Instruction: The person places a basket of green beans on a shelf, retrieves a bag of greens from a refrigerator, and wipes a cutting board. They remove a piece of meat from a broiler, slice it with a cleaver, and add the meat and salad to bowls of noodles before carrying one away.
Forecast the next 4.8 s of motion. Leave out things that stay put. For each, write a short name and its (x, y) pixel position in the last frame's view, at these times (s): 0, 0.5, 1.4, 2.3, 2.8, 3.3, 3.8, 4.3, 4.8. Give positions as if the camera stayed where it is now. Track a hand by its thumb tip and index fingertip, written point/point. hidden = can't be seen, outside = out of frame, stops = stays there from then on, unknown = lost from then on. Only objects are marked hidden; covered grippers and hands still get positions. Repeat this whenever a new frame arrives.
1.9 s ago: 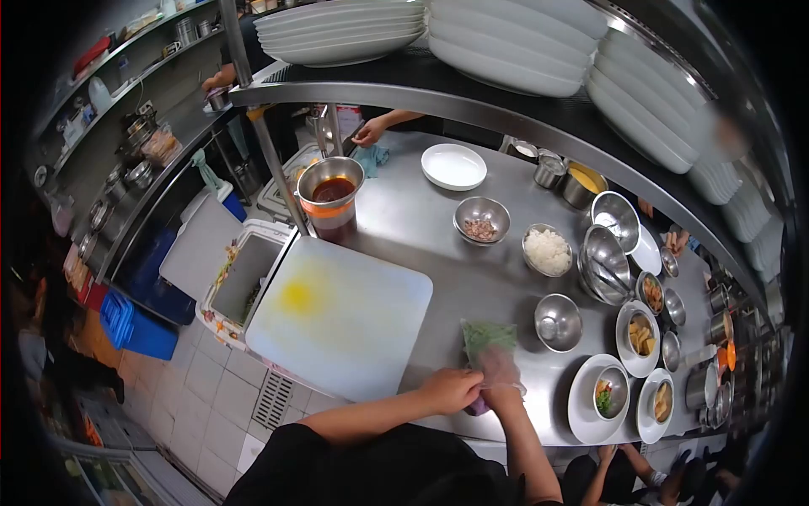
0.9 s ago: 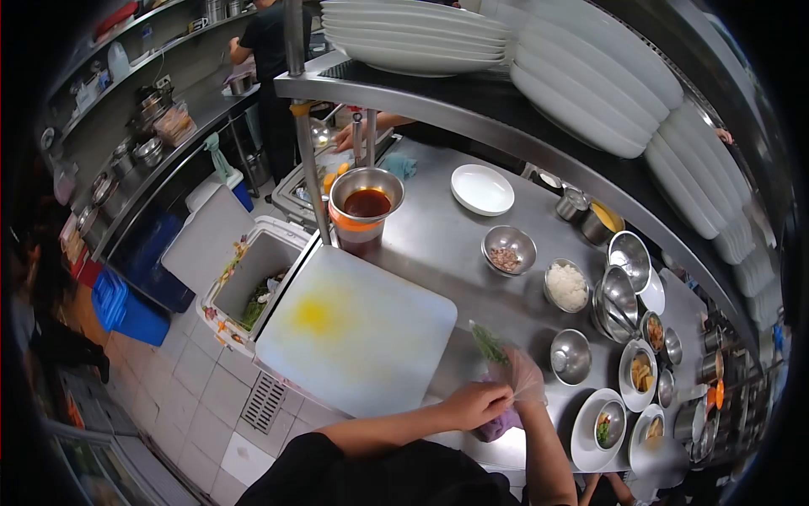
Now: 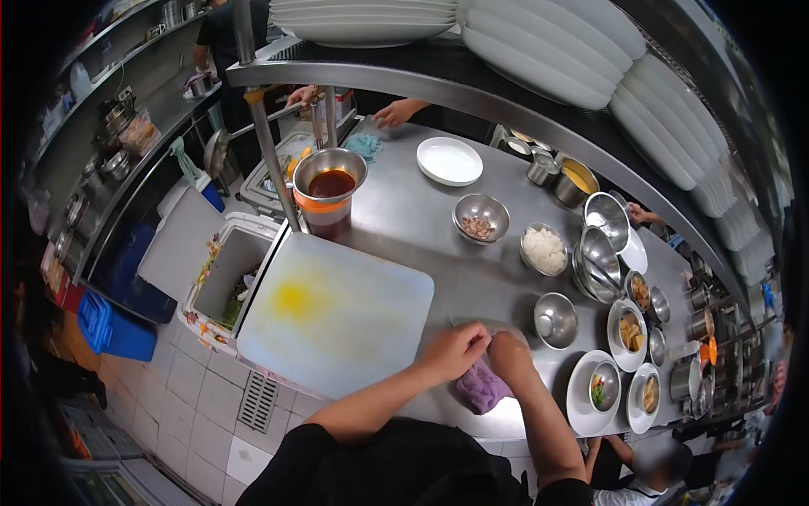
clear plastic bag of green beans: (487, 333) (492, 336) (494, 360) (494, 360) (494, 360) (494, 360) (494, 360) (520, 356) (505, 344)
small bunch of green beans: hidden (520, 321) (518, 336) (366, 349) (375, 315) (547, 359) (576, 360) (582, 369) (480, 360)
left hand: (487, 337)/(482, 336) (468, 324)/(463, 324) (513, 341)/(518, 321) (370, 351)/(374, 351) (371, 327)/(379, 329) (535, 365)/(534, 366) (456, 378)/(452, 344) (485, 354)/(473, 356) (495, 357)/(484, 357)
right hand: (489, 343)/(493, 344) (537, 305)/(527, 305) (549, 326)/(533, 323) (374, 291)/(365, 287) (420, 309)/(434, 284) (558, 355)/(542, 346) (609, 352)/(583, 339) (575, 372)/(563, 364) (488, 363)/(493, 363)

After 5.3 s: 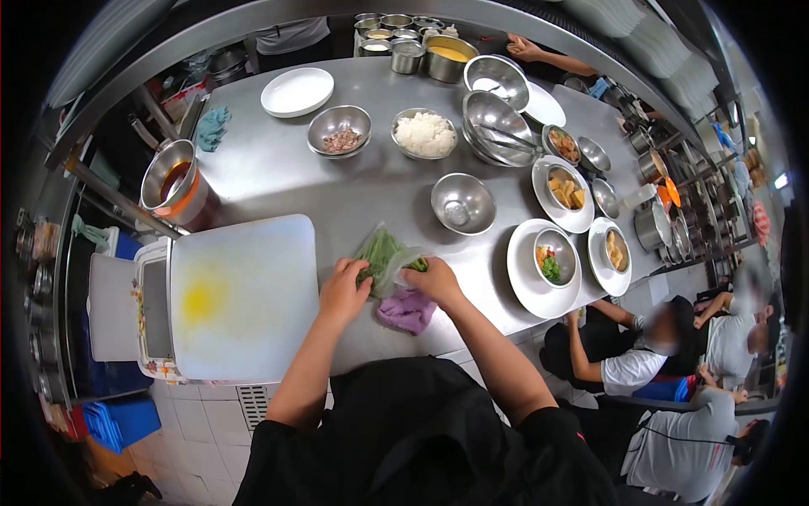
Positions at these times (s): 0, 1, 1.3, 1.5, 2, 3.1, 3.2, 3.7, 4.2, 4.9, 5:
clear plastic bag of green beans: (380, 259) (396, 250) (391, 245) (433, 245) (539, 269) (704, 138) hidden hidden hidden hidden hidden
small bunch of green beans: (416, 264) (488, 171) (459, 208) (459, 208) (459, 208) (459, 208) (459, 208) (459, 208) (459, 208) hidden hidden
purple cleaning cloth: (407, 311) (407, 311) (407, 311) (407, 311) (407, 311) (407, 311) (407, 311) (392, 322) (336, 412) hidden hidden
left hand: (370, 278)/(365, 264) (393, 268)/(399, 254) (370, 230)/(376, 228) (395, 210)/(407, 211) (515, 274)/(529, 255) (495, 308)/(484, 299) (480, 329)/(469, 320) (369, 466)/(363, 459) (236, 482)/(238, 478) (210, 472)/(212, 472) (195, 465)/(197, 465)
right hand: (405, 267)/(410, 266) (482, 176)/(488, 177) (470, 194)/(477, 177) (471, 259)/(459, 222) (534, 264)/(521, 253) (700, 143)/(704, 136) (690, 164)/(690, 156) (382, 330)/(370, 312) (207, 395)/(200, 382) (90, 388)/(90, 383) (79, 376)/(80, 370)

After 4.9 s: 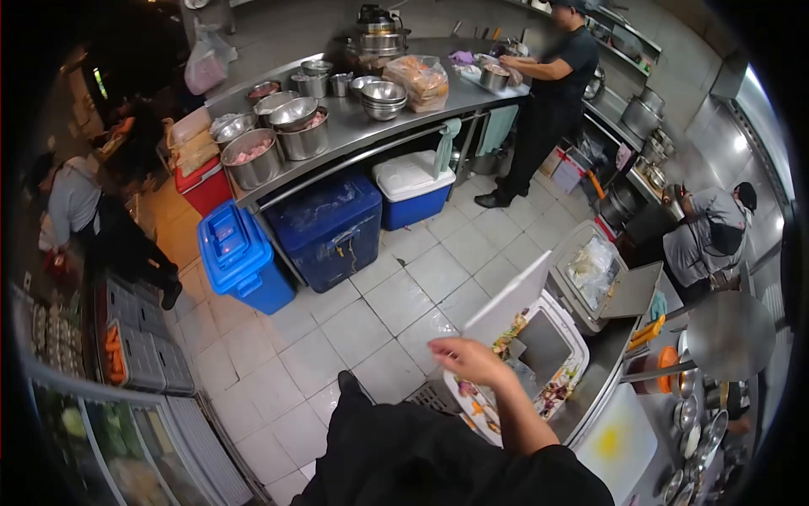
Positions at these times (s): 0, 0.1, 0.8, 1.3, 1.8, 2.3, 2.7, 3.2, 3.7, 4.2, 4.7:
turbo broiler lid with black top: (378, 25) (378, 25) (378, 25) (378, 25) (373, 27) (381, 15) (392, 16) stops
chunk of roasted pork belly: hidden hidden hidden hidden hidden hidden hidden hidden (360, 33) (362, 30) (341, 24)
left hand: (328, 460)/(327, 460) (313, 434)/(312, 434) (323, 296)/(322, 300) (343, 221)/(344, 228) (375, 142)/(375, 149) (373, 32)/(369, 32) (361, 36)/(356, 35) (362, 39)/(357, 37) (362, 27)/(357, 31) (359, 21)/(354, 30) (338, 15)/(334, 23)
right hand: (439, 357)/(434, 343) (440, 323)/(438, 312) (444, 66)/(441, 64) (392, 3)/outside (374, 1)/(378, 5) outside outside outside outside outside outside

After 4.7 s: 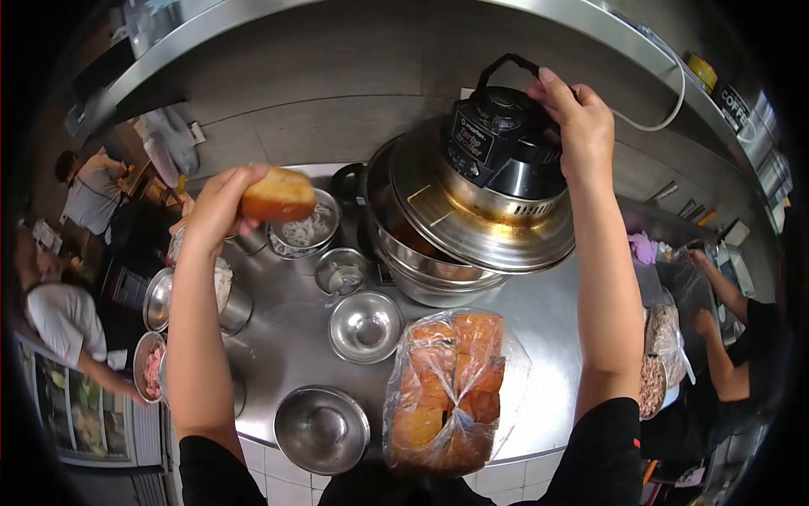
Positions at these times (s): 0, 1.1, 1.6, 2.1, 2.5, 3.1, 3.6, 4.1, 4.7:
turbo broiler lid with black top: (496, 180) (461, 190) (446, 182) (373, 273) (373, 273) hidden hidden hidden hidden
chunk of roasted pork belly: (277, 196) (194, 401) (191, 431) (191, 463) outside outside hidden hidden hidden
left hand: (262, 163)/(267, 180) (167, 392)/(177, 386) (166, 422)/(179, 417) (175, 468)/(192, 458) outside outside unknown
right hand: (547, 70)/(548, 89) (493, 92)/(501, 111) (463, 92)/(488, 107) (188, 466)/(164, 430) outside/(167, 504) outside unknown

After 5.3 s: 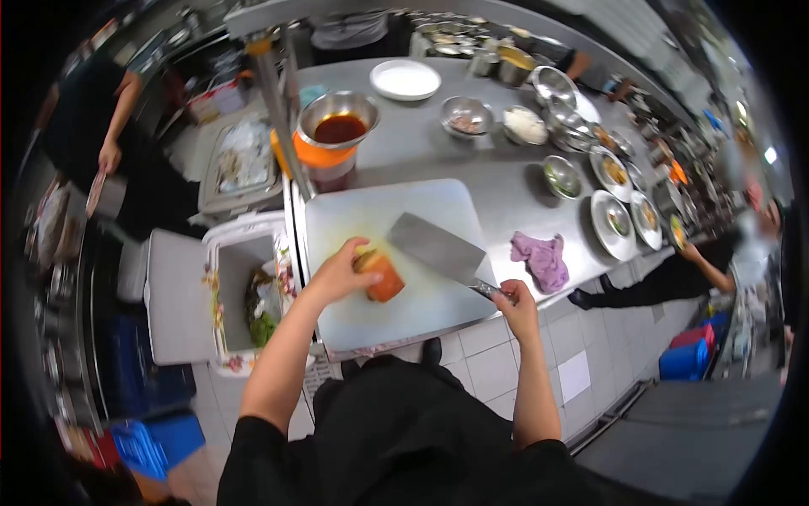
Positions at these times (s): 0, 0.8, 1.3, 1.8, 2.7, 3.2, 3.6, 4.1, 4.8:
chunk of roasted pork belly: (379, 275) (379, 275) (382, 278) (383, 277) (380, 281) (377, 277) (379, 278) (391, 276) (462, 262)
steel cleaver: (440, 250) (401, 246) (374, 262) (365, 252) (385, 264) (371, 259) (397, 283) (421, 223) (410, 224)
left hand: (376, 273)/(363, 243) (368, 270)/(357, 259) (368, 270)/(355, 257) (368, 271)/(357, 256) (368, 270)/(359, 257) (366, 271)/(358, 258) (360, 278)/(353, 267) (406, 290)/(404, 256) (521, 274)/(516, 249)
right hand: (494, 293)/(502, 285) (450, 291)/(460, 284) (431, 295)/(442, 282) (410, 270)/(423, 267) (430, 291)/(435, 290) (407, 292)/(411, 284) (436, 316)/(440, 308) (451, 271)/(443, 249) (661, 306)/(666, 303)

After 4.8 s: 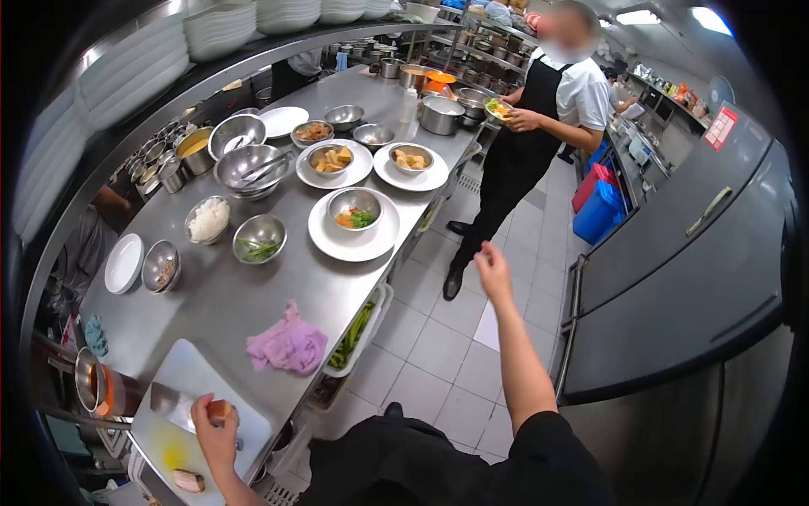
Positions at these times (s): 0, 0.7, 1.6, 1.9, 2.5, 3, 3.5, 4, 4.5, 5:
chunk of roasted pork belly: (219, 411) (356, 221) (350, 208) stops
left hand: (229, 413)/(209, 397) (360, 223)/(354, 201) (403, 182)/(394, 176) (415, 164)/(409, 158) (432, 141)/(426, 138) (458, 128)/(451, 127) (452, 132)/(445, 131) (445, 136)/(438, 136) stops
right hand: (473, 255)/(479, 243) (451, 187)/(450, 187) (488, 141)/(485, 141) (491, 143)/(487, 141) (489, 139)/(485, 138) (480, 144)/(478, 144) (454, 151)/(452, 153) (444, 148)/(443, 155) stops

